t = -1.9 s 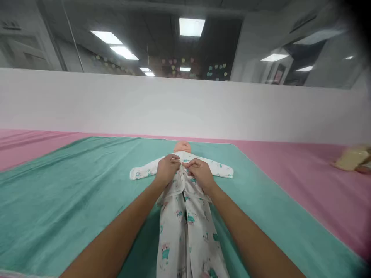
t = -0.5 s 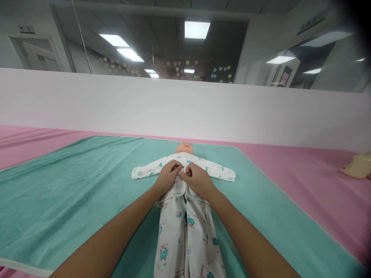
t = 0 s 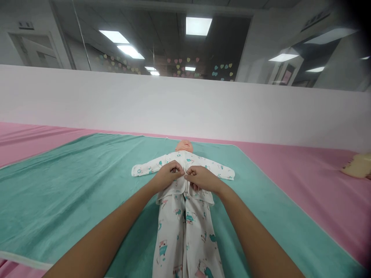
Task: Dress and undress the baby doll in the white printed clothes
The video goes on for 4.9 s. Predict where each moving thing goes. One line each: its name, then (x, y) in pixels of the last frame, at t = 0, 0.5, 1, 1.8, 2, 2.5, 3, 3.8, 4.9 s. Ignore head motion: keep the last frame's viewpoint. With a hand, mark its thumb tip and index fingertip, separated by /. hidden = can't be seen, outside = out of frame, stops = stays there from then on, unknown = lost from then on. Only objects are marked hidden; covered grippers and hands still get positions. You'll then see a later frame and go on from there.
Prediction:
right hand: (186, 176)/(190, 180) (186, 171)/(187, 175) (187, 170)/(187, 179) (185, 177)/(185, 176) stops

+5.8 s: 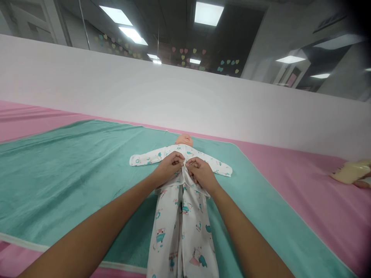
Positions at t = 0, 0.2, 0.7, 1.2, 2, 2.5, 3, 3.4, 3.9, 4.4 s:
left hand: (183, 163)/(185, 160) (183, 165)/(185, 160) (181, 160)/(183, 160) (151, 159)/(152, 151) (138, 154)/(137, 147) (129, 151)/(128, 141) unknown
right hand: (188, 164)/(187, 165) (189, 164)/(187, 166) (187, 168)/(185, 171) (219, 165)/(218, 167) (227, 166)/(228, 161) (232, 165)/(244, 155) (233, 167)/(243, 158) (232, 169)/(231, 164) (210, 166)/(212, 159) (213, 191)/(216, 172)

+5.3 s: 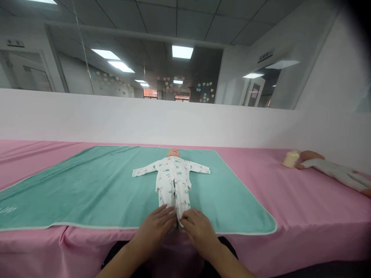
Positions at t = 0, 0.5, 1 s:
left hand: (173, 224)/(179, 219) (165, 166)/(165, 168) unknown
right hand: (185, 219)/(181, 221) (191, 166)/(187, 169) (187, 165)/(179, 169)

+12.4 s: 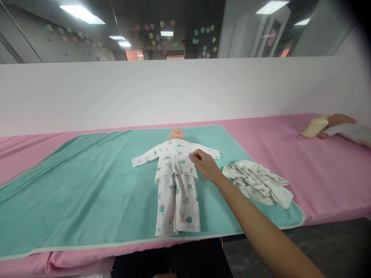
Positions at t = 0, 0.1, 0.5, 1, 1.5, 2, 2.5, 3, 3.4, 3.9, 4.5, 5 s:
right hand: (191, 155)/(195, 161) (180, 144)/(183, 147) (178, 140)/(178, 144) (171, 149)/(177, 152) (173, 151)/(174, 153) (177, 151)/(177, 154) (178, 152)/(177, 154) (178, 151)/(181, 153) (173, 163)/(178, 166) (177, 163)/(181, 165) (201, 152)/(203, 155) (201, 149)/(200, 143)

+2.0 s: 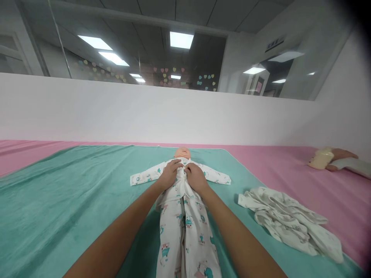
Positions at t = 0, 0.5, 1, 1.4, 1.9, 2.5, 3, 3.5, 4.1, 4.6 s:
white printed baby shirt: (181, 178) (182, 179) (182, 179) (182, 177) (183, 181) (192, 175) (181, 177) (187, 175) (190, 176) (191, 177)
left hand: (176, 169)/(185, 167) (176, 170)/(185, 167) (176, 171)/(185, 169) (177, 179)/(185, 177) (177, 178)/(185, 178) (162, 175)/(166, 174) (137, 171)/(140, 166) (163, 174)/(164, 167) (162, 169)/(159, 169) (162, 168)/(159, 167)
right hand: (187, 169)/(187, 172) (188, 169)/(186, 172) (188, 169)/(191, 171) (182, 182)/(188, 187) (188, 182)/(192, 185) (213, 173)/(215, 176) (215, 168)/(213, 162) (164, 169)/(165, 170) (164, 168)/(160, 170) (167, 168)/(157, 168)

